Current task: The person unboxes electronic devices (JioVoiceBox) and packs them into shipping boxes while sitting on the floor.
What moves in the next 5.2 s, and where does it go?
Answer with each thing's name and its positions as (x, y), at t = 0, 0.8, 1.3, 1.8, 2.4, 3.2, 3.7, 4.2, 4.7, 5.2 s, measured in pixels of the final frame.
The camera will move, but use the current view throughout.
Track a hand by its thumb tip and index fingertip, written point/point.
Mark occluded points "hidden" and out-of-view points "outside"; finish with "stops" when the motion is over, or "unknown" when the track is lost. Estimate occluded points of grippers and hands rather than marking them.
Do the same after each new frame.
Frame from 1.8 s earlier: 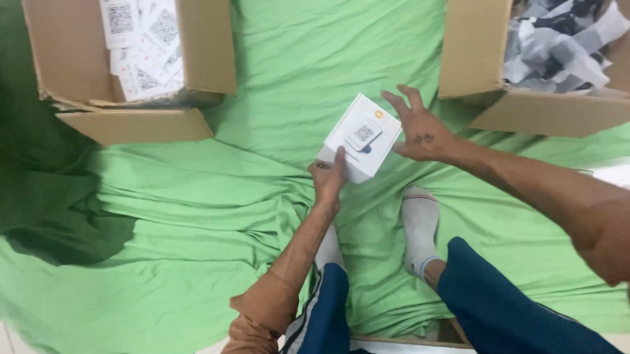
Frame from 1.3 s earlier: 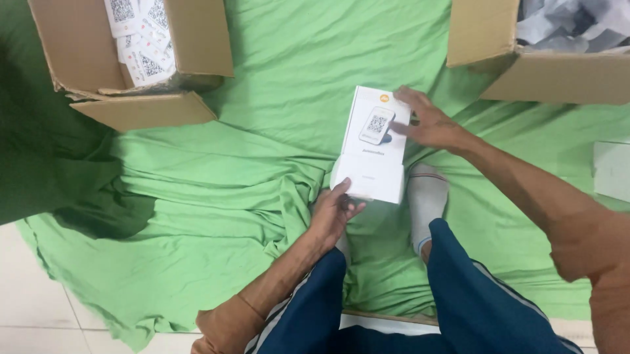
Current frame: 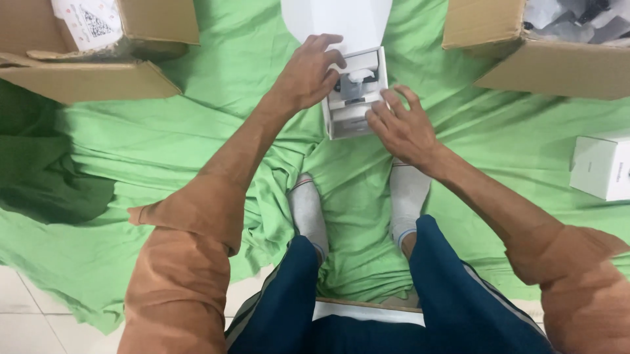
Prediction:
white JioVoiceBox box: (354, 93) (363, 90) (349, 87) (360, 96) (362, 95) (356, 90) (350, 84) (352, 81) (376, 104) (381, 111)
black power adapter in plastic wrap: (355, 84) (343, 89) hidden hidden hidden hidden hidden hidden hidden hidden
left hand: (334, 74)/(341, 63) (332, 71)/(333, 64) (329, 71)/(331, 62) (356, 143)/(355, 113) (349, 84)/(340, 73) (335, 80)/(326, 48) (311, 65)/(294, 50) unknown
right hand: (374, 119)/(371, 106) (349, 98)/(353, 78) (363, 102)/(363, 89) unknown

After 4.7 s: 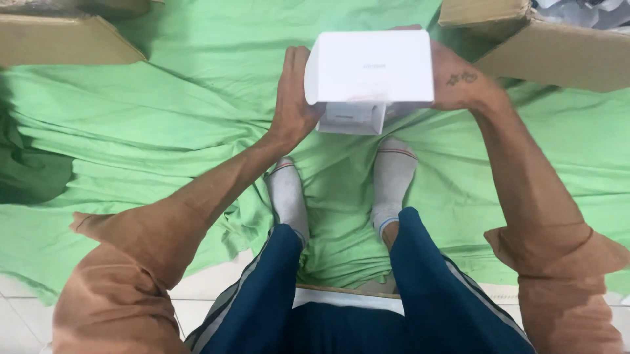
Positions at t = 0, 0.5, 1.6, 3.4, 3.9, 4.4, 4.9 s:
white JioVoiceBox box: (366, 79) (371, 87) (358, 96) hidden hidden (401, 20) outside
left hand: (321, 87)/(314, 56) (329, 84)/(317, 67) (323, 93)/(323, 74) unknown
right hand: (393, 106)/(384, 50) (391, 99)/(392, 55) (419, 122)/(390, 77) unknown

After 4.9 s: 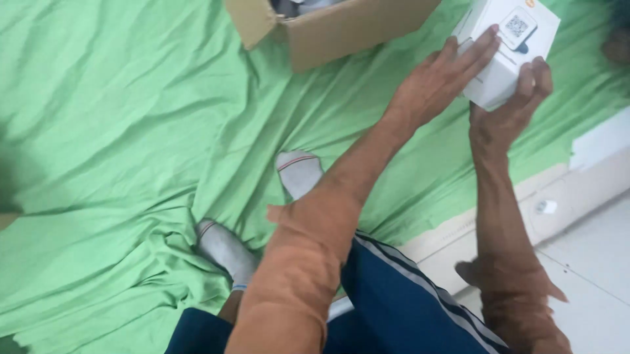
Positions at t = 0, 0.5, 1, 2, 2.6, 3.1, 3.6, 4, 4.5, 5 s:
white JioVoiceBox box: (507, 47) (508, 29) (450, 55) stops
white JioVoiceBox box: hidden hidden outside outside (84, 183) (118, 177) (132, 181) (138, 178) (131, 171) (127, 181)
cardboard carton of wrapped adapters: (330, 25) (330, 25) outside (290, 40) stops
left hand: (446, 76)/(477, 41) (343, 69)/(368, 41) outside outside (163, 193)/(179, 185) (182, 199)/(198, 176) (183, 201)/(217, 192) (155, 190)/(204, 174) (179, 173)/(156, 140) (169, 169)/(160, 156)
right hand: (462, 97)/(508, 69) (446, 103)/(496, 52) (238, 26)/outside (67, 247)/(57, 213) (134, 160)/(120, 110) (180, 95)/(171, 82) (218, 177)/(198, 111) (213, 161)/(216, 123) (206, 164)/(190, 128) (167, 145)/(153, 142)

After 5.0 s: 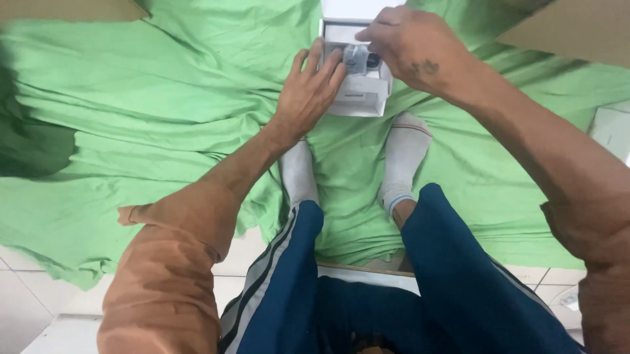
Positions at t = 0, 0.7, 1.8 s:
black power adapter in plastic wrap: (359, 59) hidden (412, 50)
left hand: (334, 78)/(338, 60) (337, 87)/(342, 74) (342, 95)/(365, 41)
right hand: (374, 56)/(362, 44) (349, 70)/(352, 68) (400, 71)/(410, 37)

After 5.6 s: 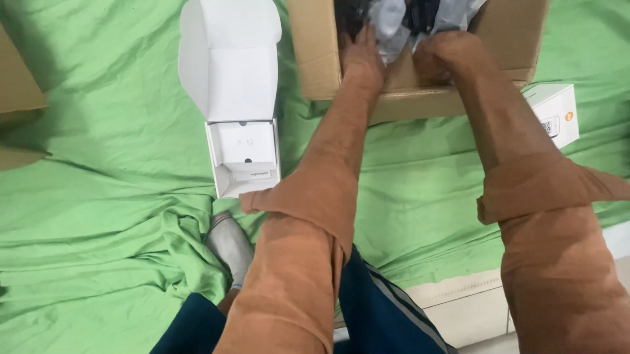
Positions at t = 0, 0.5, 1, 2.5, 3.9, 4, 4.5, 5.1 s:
white JioVoiceBox box: (243, 152) (243, 152) (243, 152) (203, 192) (224, 180) (229, 176) (238, 170) (250, 159)
cardboard carton of wrapped adapters: (415, 44) (431, 28) (429, 36) (411, 73) stops
left hand: (386, 57)/(380, 21) (399, 8)/(396, 5) (390, 33)/(388, 29) (260, 169)/(263, 162) (250, 170)/(205, 128) (244, 169)/(212, 134) (232, 165)/(221, 141) (234, 154)/(226, 143)
right hand: (428, 55)/(431, 50) (409, 38)/(408, 30) unknown

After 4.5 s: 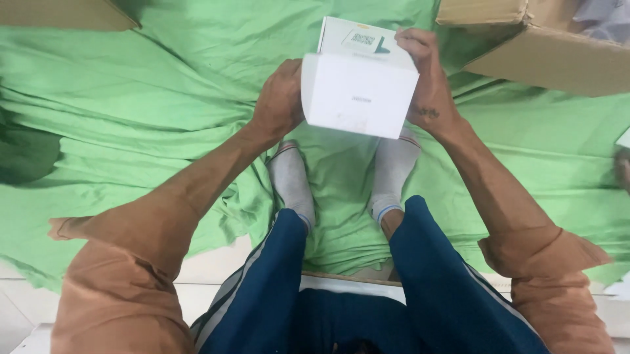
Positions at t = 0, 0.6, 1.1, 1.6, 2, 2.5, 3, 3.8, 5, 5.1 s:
white JioVoiceBox box: (360, 79) (359, 76) (350, 76) (353, 69) (379, 26) (376, 22) (416, 73) (592, 167) stops
white JioVoiceBox box: hidden hidden (113, 87) (113, 87) (113, 87) (113, 87) (113, 87) (113, 87) (199, 55) (247, 38)
left hand: (316, 88)/(316, 58) (318, 79)/(316, 64) (294, 88)/(310, 61) (310, 95)/(307, 63) (333, 56)/(321, 5) (333, 25)/outside (381, 90)/(394, 26) (443, 136)/(482, 122) (191, 108)/(178, 87) (243, 95)/(232, 79)
right hand: (376, 86)/(399, 41) (380, 84)/(403, 45) (408, 94)/(387, 68) (363, 145)/(392, 75) (413, 51)/(414, 33) (414, 49)/(420, 10) (424, 117)/(472, 41) (516, 179)/(575, 176) (218, 62)/outside (266, 42)/outside

